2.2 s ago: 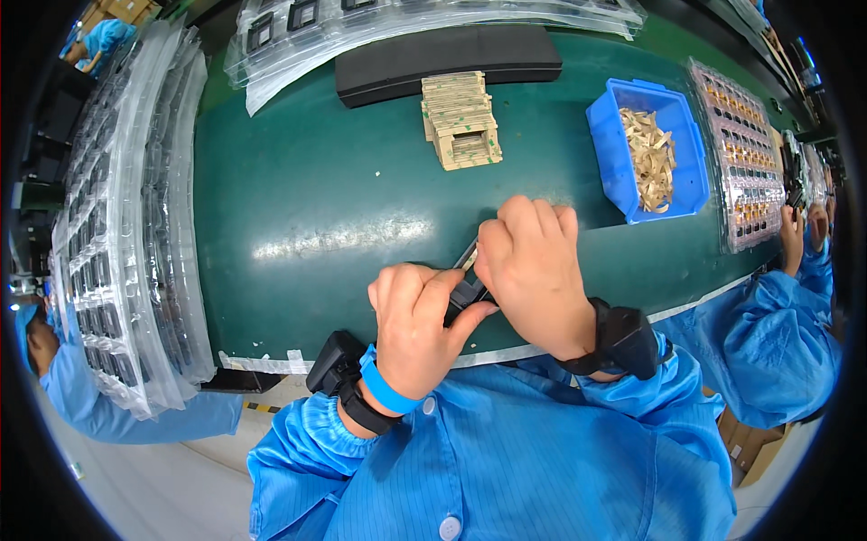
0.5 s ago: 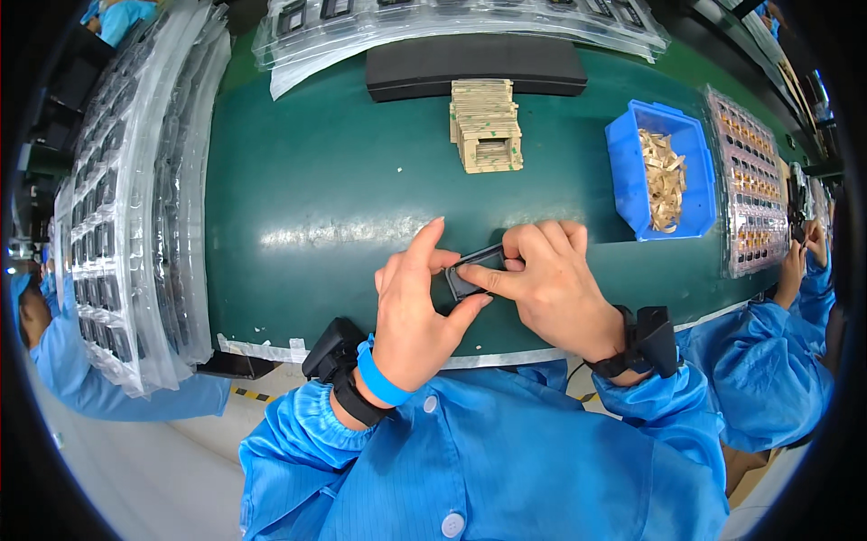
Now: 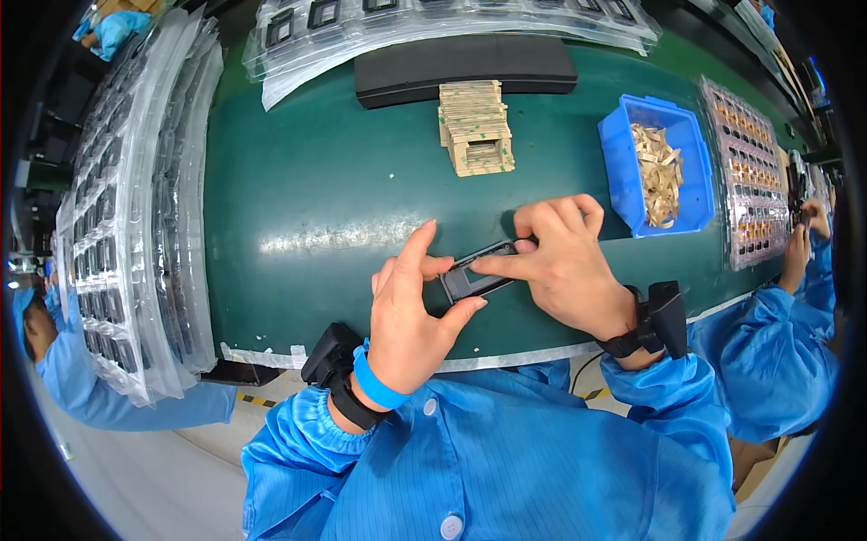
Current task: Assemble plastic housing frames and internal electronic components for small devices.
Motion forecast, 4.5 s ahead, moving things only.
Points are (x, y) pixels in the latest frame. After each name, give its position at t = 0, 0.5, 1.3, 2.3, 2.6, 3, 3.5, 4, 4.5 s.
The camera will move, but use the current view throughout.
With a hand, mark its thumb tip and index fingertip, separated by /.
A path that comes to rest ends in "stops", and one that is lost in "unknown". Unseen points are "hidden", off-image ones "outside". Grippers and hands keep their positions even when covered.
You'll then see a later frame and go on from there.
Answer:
black plastic housing: (480, 272) (475, 265) outside outside stops
black plastic housing: hidden hidden outside outside (461, 230) (463, 267) (460, 268) stops
adhesive frame gasket: hidden hidden hidden hidden hidden (478, 156) (474, 175) (462, 184) (477, 204)
left hand: (471, 307)/(428, 224) (469, 300)/(422, 218) (469, 295)/(452, 250) (468, 291)/(456, 262) (454, 291)/(409, 248) (462, 298)/(444, 246) (465, 308)/(450, 255) (422, 222)/(420, 198) (446, 218)/(440, 224)
right hand: (525, 258)/(479, 272) (509, 249)/(505, 231) outside outside (482, 229)/(495, 223) (493, 203)/(491, 188) (489, 194)/(490, 187) (458, 216)/(468, 201) (472, 227)/(481, 218)

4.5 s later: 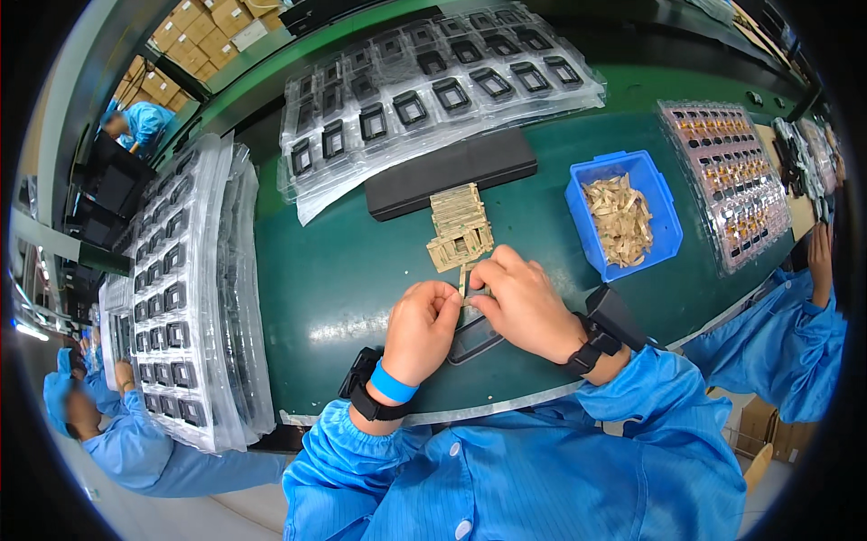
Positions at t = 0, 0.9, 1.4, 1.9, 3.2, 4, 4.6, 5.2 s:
adhesive frame gasket: (477, 284) (503, 276) (537, 275) (576, 266) (655, 231) (568, 264) (514, 286) (480, 338)
left hand: (456, 299)/(453, 304) (478, 296)/(483, 308) (510, 293)/(508, 303) (551, 286)/(547, 286) (595, 244)/(586, 232) (539, 262)/(543, 266) (455, 337)/(434, 300) (475, 377)/(441, 337)
right hand: (476, 303)/(482, 295) (529, 312)/(539, 301) (627, 211)/(623, 207) (599, 256)/(590, 263) (681, 242)/(683, 235) (574, 297)/(580, 279) (536, 288)/(539, 289) (502, 334)/(507, 335)

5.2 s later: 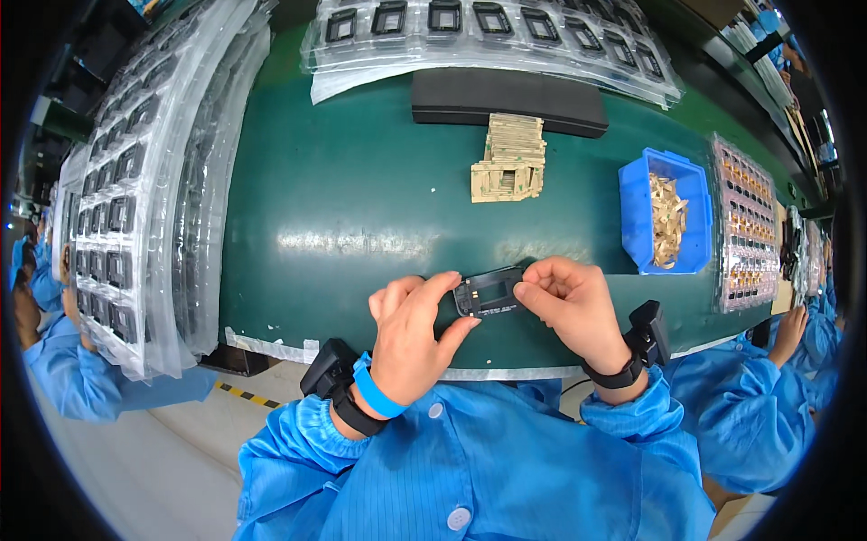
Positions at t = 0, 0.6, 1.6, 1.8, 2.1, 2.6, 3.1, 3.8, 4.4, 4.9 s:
left hand: (469, 331)/(452, 275) (470, 330)/(466, 311) (468, 330)/(472, 295) (467, 331)/(472, 294) (464, 330)/(473, 294) (466, 328)/(472, 307) (489, 339)/(471, 298) (482, 274)/(486, 257) (492, 275)/(495, 258) (482, 327)/(496, 306)
right hand: (517, 290)/(521, 293) (516, 291)/(521, 289) (513, 293)/(520, 290) (514, 293)/(521, 290) (513, 293)/(521, 290) (516, 289)/(520, 287) (523, 279)/(526, 261) (513, 277)/(515, 268) (516, 278)/(524, 278) (516, 299)/(531, 307)

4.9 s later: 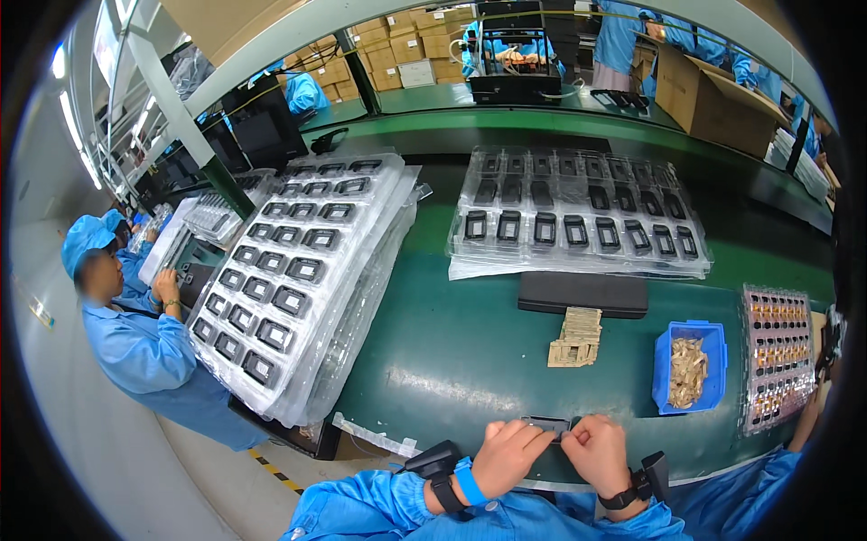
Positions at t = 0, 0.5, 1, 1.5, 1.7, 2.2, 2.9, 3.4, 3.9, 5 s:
left hand: (539, 457)/(552, 442) (535, 458)/(549, 446) (527, 455)/(541, 443) (534, 457)/(544, 446) (530, 454)/(546, 440) (532, 461)/(547, 444) (530, 457)/(542, 447) (526, 458)/(541, 445) (531, 455)/(540, 428) (535, 452)/(526, 393)
right hand: (568, 440)/(578, 446) (573, 450)/(558, 432) (568, 433)/(557, 417) (537, 428)/(532, 425) (535, 420)/(531, 416) (541, 428)/(541, 423) (557, 431)/(551, 420) (643, 416)/(642, 414) (689, 386)/(693, 370) (557, 432)/(557, 423)

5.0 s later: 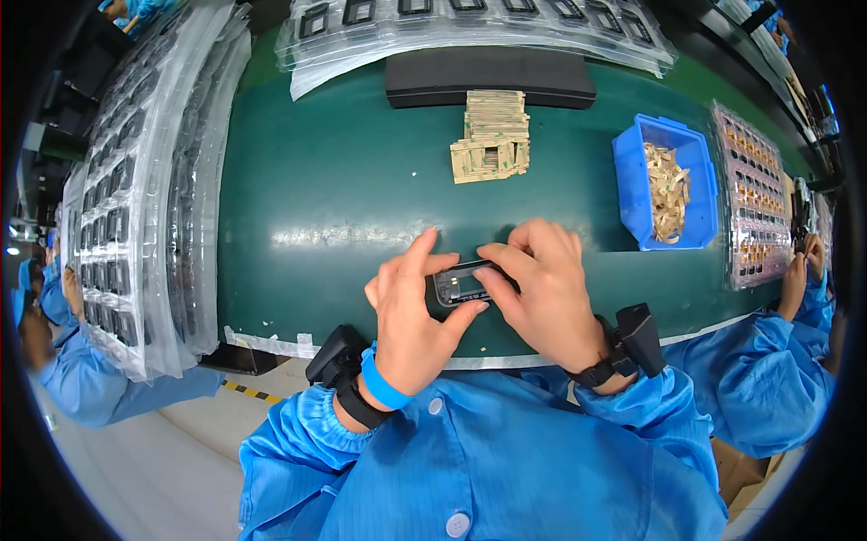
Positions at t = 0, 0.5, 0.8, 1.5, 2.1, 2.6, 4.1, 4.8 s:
black plastic housing: (470, 283) (475, 281) (479, 278) (480, 282) (496, 289) (490, 288) (500, 287) (488, 292)
left hand: (471, 309)/(430, 230) (473, 309)/(430, 227) (467, 304)/(458, 306) (470, 317)/(440, 244) (488, 326)/(477, 289) (484, 327)/(475, 294) (485, 279)/(482, 273) (469, 286)/(468, 279)
right hand: (492, 279)/(489, 267) (504, 270)/(513, 271) (503, 300)/(519, 307) (507, 300)/(497, 274) (506, 278)/(523, 271) (513, 273)/(520, 266) (523, 278)/(519, 260) (514, 282)/(513, 277)

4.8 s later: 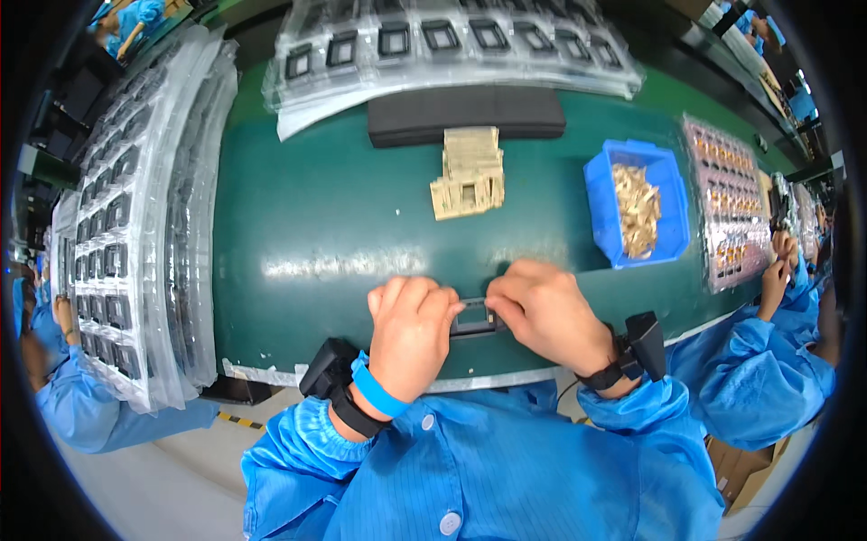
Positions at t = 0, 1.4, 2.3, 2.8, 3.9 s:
black plastic housing: (473, 318) (411, 19) (435, 5) stops
black plastic housing: hidden (367, 27) (463, 280) (458, 288) (458, 288)
adhesive frame gasket: hidden hidden (467, 200) (451, 221) (555, 211)
left hand: (454, 313)/(453, 307) (482, 328)/(476, 324) (453, 308)/(444, 278) (434, 259)/(419, 227) (511, 224)/(521, 233)
right hand: (496, 307)/(495, 303) (391, 39)/(417, 34) (477, 265)/(476, 252) (475, 243)/(469, 232) (549, 249)/(566, 238)

